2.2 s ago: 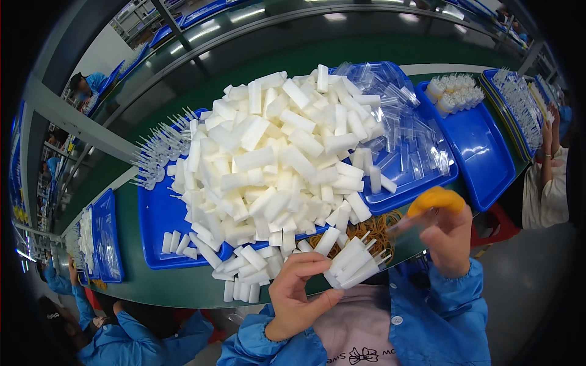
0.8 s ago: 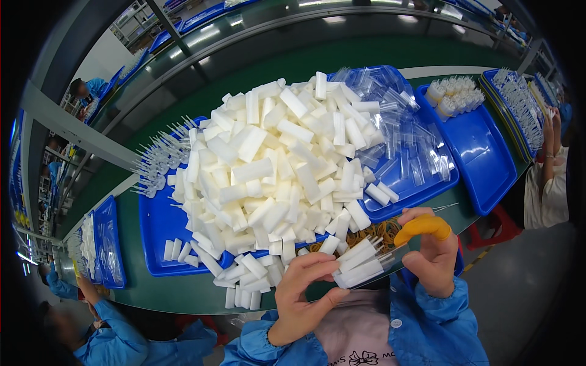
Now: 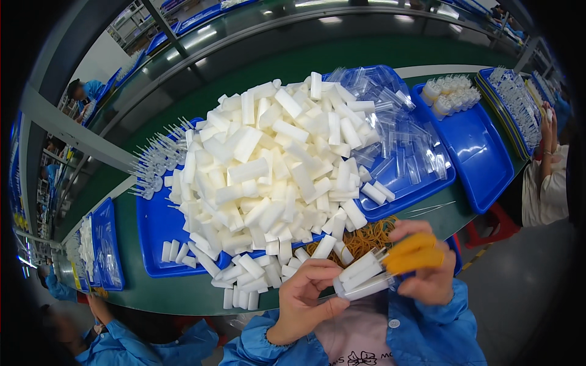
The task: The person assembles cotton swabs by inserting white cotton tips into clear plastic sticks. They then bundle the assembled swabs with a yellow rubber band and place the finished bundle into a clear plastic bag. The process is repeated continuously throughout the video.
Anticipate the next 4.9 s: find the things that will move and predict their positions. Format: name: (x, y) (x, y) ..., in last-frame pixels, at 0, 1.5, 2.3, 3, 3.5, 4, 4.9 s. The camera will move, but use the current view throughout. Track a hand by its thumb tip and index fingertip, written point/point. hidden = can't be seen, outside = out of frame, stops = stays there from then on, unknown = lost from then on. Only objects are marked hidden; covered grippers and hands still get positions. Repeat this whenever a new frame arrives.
pronged plastic holder filled with white wicks: (363, 277) (361, 280) (365, 281) (372, 309) (354, 313) (292, 296) (340, 299)
clear plastic divider: hidden (403, 260) (389, 268) (373, 290) hidden hidden hidden
left hand: (346, 304)/(337, 271) (348, 307)/(335, 279) (352, 306)/(356, 267) (363, 319)/(388, 294) (359, 316)/(377, 282) (304, 299)/(300, 268) (366, 308)/(355, 280)
right hand: (390, 285)/(395, 257) (418, 254)/(414, 227) (404, 272)/(404, 245) (369, 338)/(369, 294) (373, 329)/(360, 299) (363, 257)/(357, 249) (367, 290)/(367, 284)

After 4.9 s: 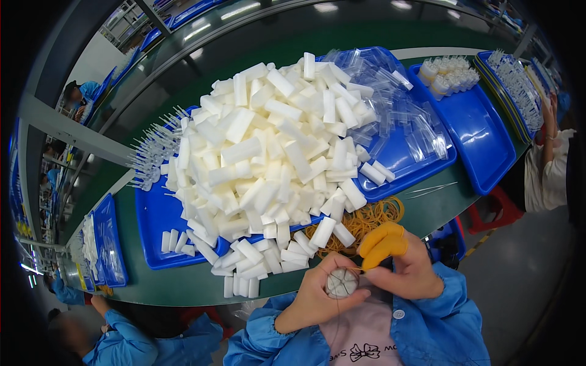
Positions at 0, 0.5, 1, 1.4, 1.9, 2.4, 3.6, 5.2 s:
pronged plastic holder filled with white wicks: (342, 284) (324, 293) (345, 285) (340, 287) (342, 279) (341, 273) (350, 281) (350, 273)
yellow rubber band: (355, 270) (353, 287) (348, 283) (340, 299) (343, 281) (342, 276) (349, 289) (348, 279)
metal tweezers: (432, 188) (432, 188) (432, 188) (432, 188) (433, 203) (455, 195) (396, 217) (395, 218)
left hand: (368, 293)/(356, 263) (351, 314)/(348, 290) (347, 287)/(339, 242) (362, 303)/(355, 247) (333, 282)/(351, 238) (327, 273)/(352, 239) (335, 271)/(363, 254) (354, 281)/(353, 248)
right hand: (368, 272)/(367, 266) (384, 306)/(378, 299) (376, 291)/(357, 261) (386, 291)/(384, 244) (436, 207)/(438, 197) (445, 198)/(443, 194) (388, 226)/(376, 227) (386, 229)/(376, 231)

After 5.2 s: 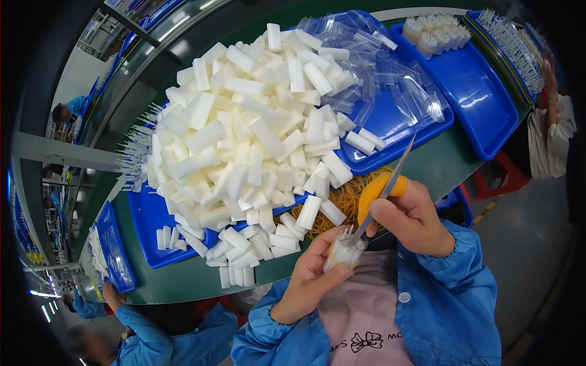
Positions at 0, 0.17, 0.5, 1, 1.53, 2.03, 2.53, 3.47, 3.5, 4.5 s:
pronged plastic holder filled with white wicks: (343, 255) (343, 256) (341, 259) (344, 259) (343, 258) (335, 258) (344, 255) (354, 263) (354, 263) (348, 260)
yellow rubber band: (342, 263) (341, 262) (340, 268) (343, 268) (342, 266) (334, 264) (345, 260) (358, 261) (359, 260) (353, 255)
metal tweezers: (385, 192) (385, 200) (403, 191) (385, 202) (383, 203) (435, 175) (430, 157) stops
left hand: (347, 265)/(345, 227) (347, 267)/(343, 228) (332, 262)/(350, 229) (338, 260)/(355, 234) (341, 260)/(354, 232) (319, 246)/(357, 236) (332, 254)/(359, 223) (347, 263)/(362, 229) (346, 264)/(362, 229) (342, 262)/(360, 230)
right hand: (376, 206)/(365, 209) (371, 219)/(364, 220) (393, 199)/(379, 198) (370, 222)/(364, 220) (368, 224)/(364, 225) (420, 185)/(415, 179) (426, 195)/(432, 162) (357, 292)/(355, 233) (358, 292)/(356, 232) (353, 289)/(351, 234)

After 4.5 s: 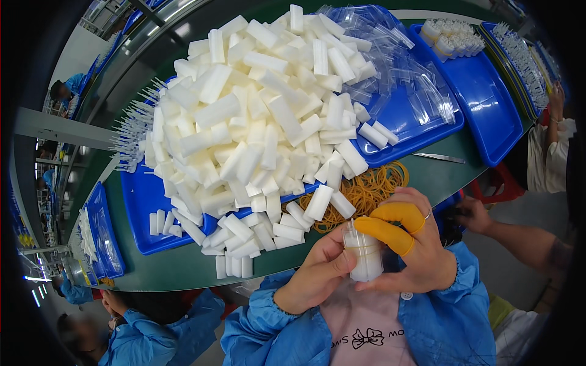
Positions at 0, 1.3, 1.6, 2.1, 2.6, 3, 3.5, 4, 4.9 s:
pronged plastic holder filled with white wicks: (363, 255) (489, 106) (491, 62) (483, 59) (480, 59) (487, 56) stops
yellow rubber band: (363, 250) (488, 106) hidden hidden hidden hidden hidden hidden hidden
white cotton wick: (385, 133) (385, 133) (385, 133) (385, 133) (385, 133) (385, 133) hidden hidden (425, 170)
white cotton wick: (373, 136) (373, 136) (373, 136) (373, 136) (373, 136) (373, 136) hidden hidden (408, 188)
left hand: (353, 256)/(368, 225) (322, 307)/(328, 260) (236, 305)/(235, 282) (232, 292)/(235, 272) (217, 272)/(219, 256) (185, 272)/(180, 248) (145, 194)/(140, 188) (142, 155)/(135, 151) (281, 308)/(262, 305)
right hand: (361, 285)/(365, 227) (495, 120)/(498, 93) (492, 59)/(499, 53) (484, 57)/(489, 53) (482, 57)/(487, 54) (487, 49)/(494, 46) (384, 144)/(384, 123) (394, 138)/(393, 123) (417, 182)/(422, 164)

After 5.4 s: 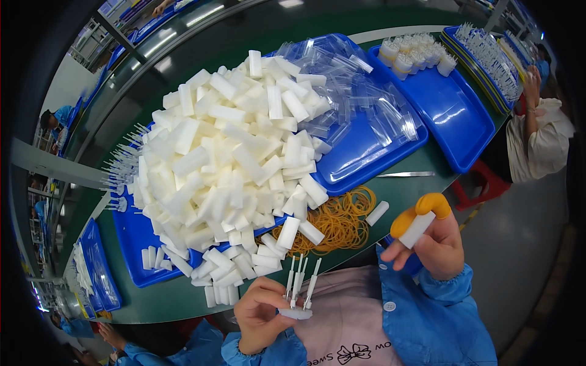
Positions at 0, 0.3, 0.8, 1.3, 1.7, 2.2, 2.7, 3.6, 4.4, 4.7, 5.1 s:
white pronged plastic holder: (299, 296) (319, 303) (337, 293) (332, 289) (320, 285) (329, 287) (344, 287) (260, 295) (308, 294) (312, 291) (306, 294)
white cotton wick: (417, 230) (398, 245) (366, 239) (349, 281) (325, 280) (340, 286) (355, 286) (269, 291) (321, 294) (321, 293) (316, 295)
white cotton wick: (377, 212) (377, 212) (377, 212) (377, 212) (386, 217) (397, 222) (374, 232) (255, 288) (307, 291) (309, 291) (303, 294)
white cotton wick: (288, 232) (288, 232) (288, 232) (288, 232) (288, 232) (288, 232) (288, 232) hidden (321, 231) (329, 231) (334, 254)
white cotton wick: hidden hidden hidden hidden hidden hidden hidden hidden (338, 270) (342, 265) (319, 251)
left hand: (298, 316)/(286, 303) (310, 321)/(304, 310) (329, 311)/(328, 298) (331, 309)/(329, 294) (315, 302)/(307, 290) (321, 303)/(322, 299) (331, 309)/(343, 297) (261, 309)/(246, 301) (305, 310)/(303, 306) (299, 309)/(294, 301) (290, 310)/(289, 302)
right hand: (420, 239)/(413, 205) (393, 254)/(385, 227) (373, 229)/(352, 221) (357, 272)/(348, 261) (377, 234)/(372, 219) (397, 225)/(392, 210) (383, 223)/(375, 208) (303, 250)/(281, 238) (326, 223)/(306, 210) (338, 225)/(321, 204) (348, 245)/(328, 227)

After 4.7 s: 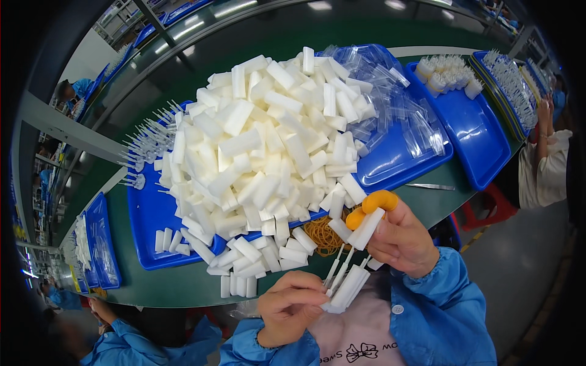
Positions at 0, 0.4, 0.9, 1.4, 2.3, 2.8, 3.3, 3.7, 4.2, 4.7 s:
white pronged plastic holder: (342, 287) (336, 289) (343, 294) (343, 290) (346, 288) (348, 290) (350, 288) (350, 292) (348, 277) (336, 272)
white cotton wick: (366, 229) (369, 251) (365, 269) (369, 264) (368, 261) (373, 268) (363, 288) (360, 293) (352, 274) (333, 267)
white cotton wick: (375, 263) (355, 248) hidden hidden hidden hidden hidden hidden hidden (414, 195)
left hand: (326, 304)/(324, 296) (318, 306)/(319, 296) (324, 312)/(336, 303) (322, 317)/(338, 309) (324, 313)/(342, 308) (326, 318)/(343, 311) (333, 312)/(344, 306) (343, 309)/(331, 284) (338, 295)/(330, 275) (327, 294)/(318, 276)
right hand: (376, 224)/(361, 203) (383, 243)/(365, 225) (376, 259)/(369, 245) (380, 257)/(367, 242) (384, 249)/(368, 237) (386, 260)/(373, 244) (379, 278)/(373, 264) (373, 286)/(368, 273) (382, 259)/(375, 226) (427, 181)/(419, 168)

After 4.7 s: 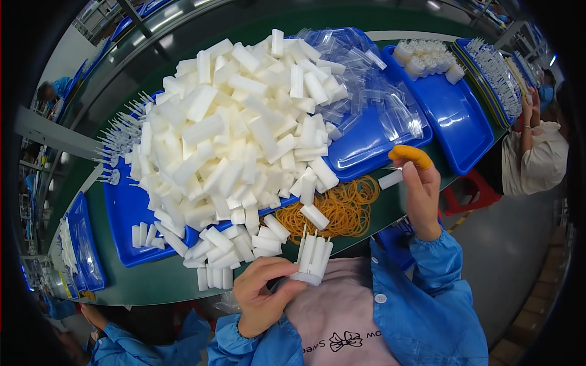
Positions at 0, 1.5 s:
white pronged plastic holder: (311, 261) (338, 272)
white cotton wick: (391, 179) (361, 248)
left hand: (304, 283)/(293, 265) (316, 297)/(335, 290)
right hand: (405, 164)/(396, 151) (365, 229)/(355, 228)

